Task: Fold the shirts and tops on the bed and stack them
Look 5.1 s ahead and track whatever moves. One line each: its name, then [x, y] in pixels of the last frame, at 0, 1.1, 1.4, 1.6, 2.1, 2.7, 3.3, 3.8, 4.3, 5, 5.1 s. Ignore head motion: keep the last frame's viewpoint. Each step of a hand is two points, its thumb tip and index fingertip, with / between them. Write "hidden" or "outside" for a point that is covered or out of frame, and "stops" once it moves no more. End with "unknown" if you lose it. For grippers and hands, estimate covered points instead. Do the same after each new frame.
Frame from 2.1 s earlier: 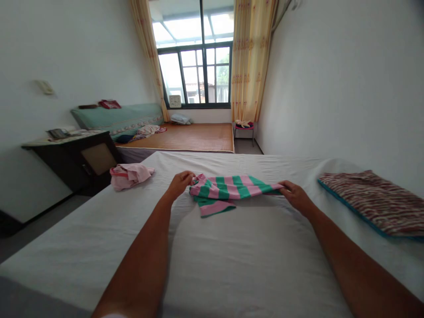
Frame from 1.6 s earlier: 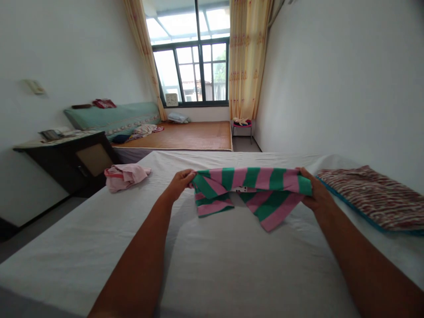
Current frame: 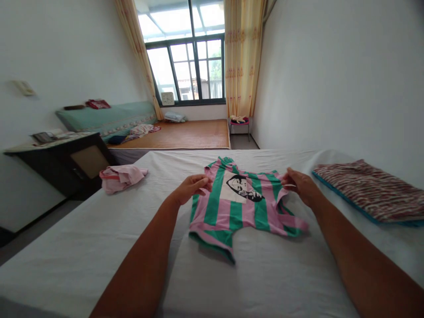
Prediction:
pink and green striped T-shirt: [240, 201] [232, 193] [232, 194] [232, 193] [231, 193] [231, 192] [230, 194] [236, 202] [237, 197] stops
left hand: [207, 183]/[210, 186] [194, 181]/[198, 180] [194, 182]/[195, 179] [194, 183]/[195, 180] [194, 185]/[197, 182] [214, 227]/[213, 221] [206, 225]/[211, 224] [214, 217]/[212, 212] [200, 203]/[197, 200] [199, 198]/[204, 182] [197, 196]/[203, 183]
right hand: [288, 171]/[284, 180] [276, 180]/[271, 170] [270, 183]/[272, 176] [265, 186]/[268, 175] [273, 187]/[266, 177] [262, 223]/[261, 213] [270, 208]/[264, 209] [276, 220]/[272, 222] [272, 206]/[273, 209] [281, 218]/[269, 206] [281, 216]/[268, 206]

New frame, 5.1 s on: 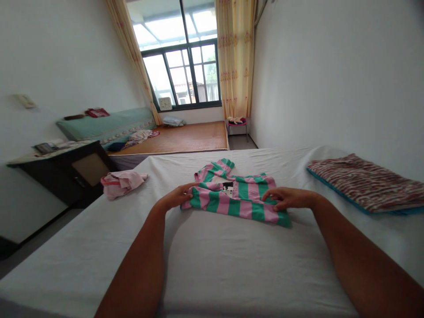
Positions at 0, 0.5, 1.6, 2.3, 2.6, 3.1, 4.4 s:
left hand: [195, 197]/[200, 184] [187, 198]/[189, 193] [189, 191]/[195, 187] [200, 193]/[203, 189] [202, 183]/[199, 174] [206, 194]/[207, 194] [204, 173]/[204, 174]
right hand: [275, 211]/[264, 203] [277, 216]/[272, 212] [269, 180]/[266, 174] [264, 187]/[257, 185] [263, 188]/[257, 187] [259, 222]/[257, 216] [258, 179]/[256, 175]

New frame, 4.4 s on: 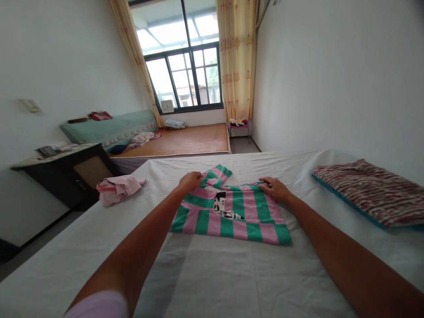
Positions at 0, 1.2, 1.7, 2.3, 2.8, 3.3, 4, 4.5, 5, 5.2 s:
left hand: [203, 179]/[202, 180] [192, 192]/[193, 191] [186, 205]/[190, 204] [182, 189]/[187, 187] [190, 183]/[191, 182] [200, 189]/[204, 187] [203, 199]/[206, 191] stops
right hand: [259, 185]/[258, 181] [269, 193]/[261, 187] [272, 196]/[265, 196] [250, 203]/[244, 199] [251, 201]/[245, 198] [254, 202]/[248, 199] [259, 190]/[254, 187] [270, 195]/[264, 190] [266, 200]/[258, 194] [268, 201]/[259, 195]

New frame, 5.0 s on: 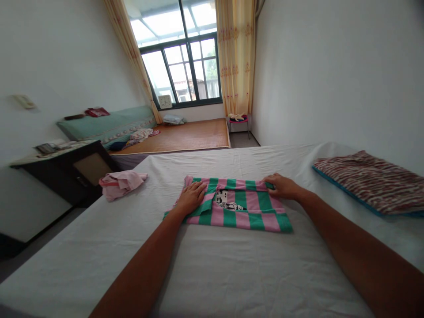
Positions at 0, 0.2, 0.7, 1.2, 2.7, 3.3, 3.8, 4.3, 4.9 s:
pink and green striped T-shirt: [229, 204] [230, 204] [230, 204] [230, 203] [231, 204] [231, 202] [239, 202] [243, 202] [248, 203]
left hand: [204, 192]/[208, 185] [205, 192]/[208, 185] [205, 192]/[208, 185] [204, 192]/[208, 185] [193, 191]/[194, 182] [192, 196]/[186, 197] [208, 189]/[209, 182] unknown
right hand: [268, 192]/[260, 187] [269, 193]/[260, 188] [266, 181]/[264, 178] [270, 177]/[267, 176] [259, 189]/[254, 181] [269, 182]/[266, 178] stops

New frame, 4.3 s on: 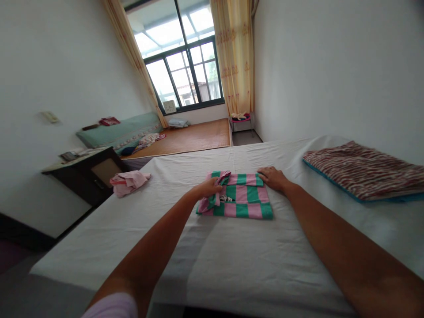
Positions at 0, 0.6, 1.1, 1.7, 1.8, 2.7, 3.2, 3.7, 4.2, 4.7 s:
pink and green striped T-shirt: [233, 195] [238, 196] [234, 197] [235, 196] [234, 197] [235, 198] [229, 196] [205, 195] [209, 192] [212, 192]
right hand: [259, 175]/[256, 172] [258, 175]/[256, 173] [233, 182]/[227, 177] [233, 189]/[228, 183] [234, 189]/[229, 183] [237, 188]/[232, 181] [247, 175]/[243, 173] [251, 178]/[248, 179] stops

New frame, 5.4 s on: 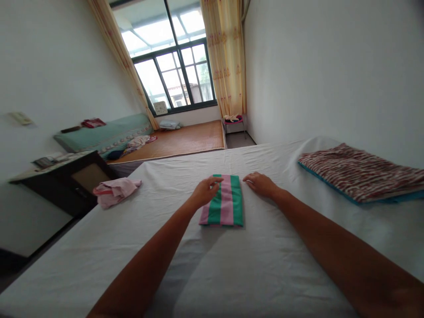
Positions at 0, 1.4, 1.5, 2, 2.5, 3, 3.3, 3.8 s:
pink and green striped T-shirt: [223, 201] [223, 204] [222, 205] [223, 205] [222, 203] [216, 205] [228, 197] [255, 188]
left hand: [223, 188]/[226, 182] [216, 203]/[221, 196] [211, 197]/[211, 188] [214, 188]/[208, 178] [214, 188]/[216, 183] [205, 189]/[208, 181] [207, 191]/[209, 186] [209, 195]/[214, 191]
right hand: [245, 183]/[242, 183] [228, 194]/[223, 189] [227, 197]/[220, 194] [226, 199]/[219, 197] [229, 189]/[230, 173] [225, 196]/[220, 192] [230, 186]/[229, 182] [254, 178]/[252, 171]

